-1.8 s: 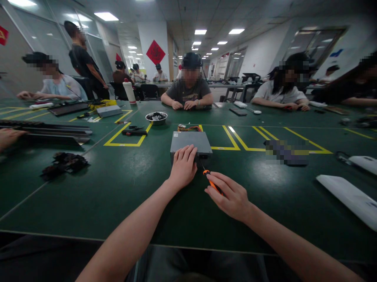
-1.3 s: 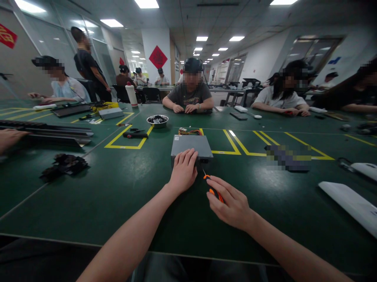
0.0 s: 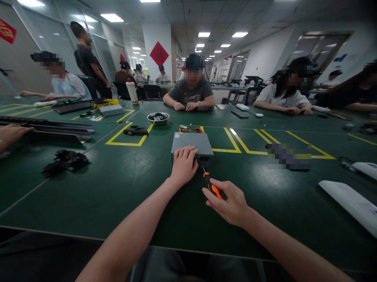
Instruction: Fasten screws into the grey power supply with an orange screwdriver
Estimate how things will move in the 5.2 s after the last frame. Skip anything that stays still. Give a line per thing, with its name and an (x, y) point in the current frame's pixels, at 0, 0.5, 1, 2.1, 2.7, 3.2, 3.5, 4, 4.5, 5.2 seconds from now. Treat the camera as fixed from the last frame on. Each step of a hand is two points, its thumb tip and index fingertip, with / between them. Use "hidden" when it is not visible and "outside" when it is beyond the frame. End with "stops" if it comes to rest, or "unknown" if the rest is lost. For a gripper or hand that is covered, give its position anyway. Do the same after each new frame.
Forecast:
right hand: (210, 201)/(204, 194) (206, 203)/(203, 195) (206, 206)/(199, 198) (211, 194)/(206, 191) (210, 196)/(210, 188) (210, 194)/(207, 190) (212, 196)/(209, 193) (214, 192)/(213, 190) (212, 194)/(207, 192) (210, 195)/(204, 192)

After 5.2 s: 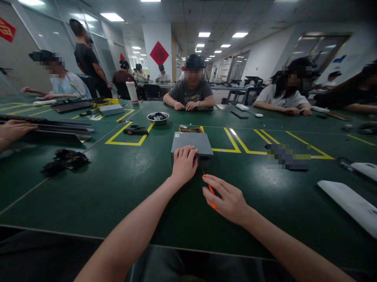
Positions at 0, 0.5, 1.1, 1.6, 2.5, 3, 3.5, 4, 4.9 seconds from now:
orange and black screwdriver: (208, 184) (209, 185) (211, 183) (213, 182) (203, 187) (204, 187) (205, 187) (212, 192) (218, 188)
right hand: (210, 195)/(204, 192) (211, 196)/(205, 191) (213, 194)/(206, 189) (209, 185)/(211, 180) (204, 180)/(197, 180) (205, 181)/(200, 180) (206, 182)/(202, 181) (211, 187)/(209, 186) (217, 184)/(217, 183)

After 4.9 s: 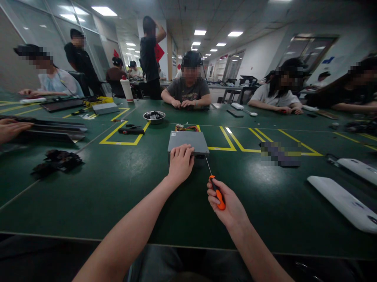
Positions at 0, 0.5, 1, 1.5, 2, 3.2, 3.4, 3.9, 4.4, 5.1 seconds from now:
right hand: (213, 181)/(213, 181) (213, 181)/(207, 178) (214, 181)/(206, 177) (214, 184)/(208, 181) (214, 189)/(214, 183) (218, 201)/(210, 194) (215, 198)/(211, 194) (214, 205)/(207, 194) (211, 208)/(207, 193) (209, 209)/(208, 194)

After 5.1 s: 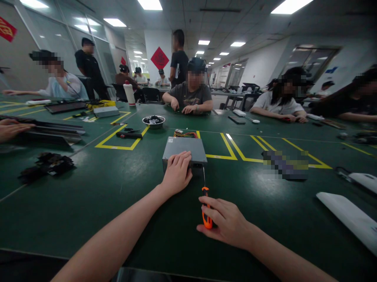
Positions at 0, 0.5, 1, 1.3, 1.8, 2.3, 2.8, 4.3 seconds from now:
right hand: (202, 230)/(202, 211) (202, 231)/(202, 213) (207, 218)/(205, 210) (212, 214)/(206, 209) (211, 210)/(205, 207) (210, 213)/(205, 208) (206, 226)/(200, 211) (203, 229)/(203, 212)

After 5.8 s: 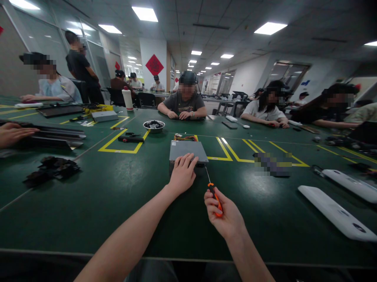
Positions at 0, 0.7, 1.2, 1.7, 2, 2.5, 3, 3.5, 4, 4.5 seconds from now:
orange and black screwdriver: (213, 193) (210, 196) (216, 197) (218, 195) (220, 195) (224, 192) (232, 200) (206, 199) (204, 194) (204, 194)
left hand: (193, 170)/(199, 159) (195, 172)/(202, 161) (197, 180)/(207, 170) (198, 182)/(207, 169) (198, 181)/(207, 169) (197, 181)/(206, 169) (196, 181)/(206, 169) (191, 169)/(195, 157) stops
right hand: (212, 190)/(211, 191) (212, 192)/(208, 190) (216, 192)/(210, 190) (217, 191)/(212, 189) (218, 192)/(216, 190) (222, 189)/(218, 187) (228, 197)/(225, 194) (205, 194)/(201, 194) (203, 189)/(199, 189) (204, 189)/(200, 189)

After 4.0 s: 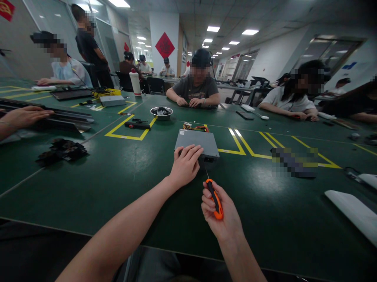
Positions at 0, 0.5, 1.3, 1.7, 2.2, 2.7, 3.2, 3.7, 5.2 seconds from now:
right hand: (212, 184)/(206, 183) (212, 184)/(208, 184) (208, 185)/(203, 183) (206, 186)/(205, 185) (206, 185)/(202, 184) (206, 187)/(203, 185) (205, 189)/(200, 185) (209, 200)/(212, 187) (210, 192)/(214, 187)

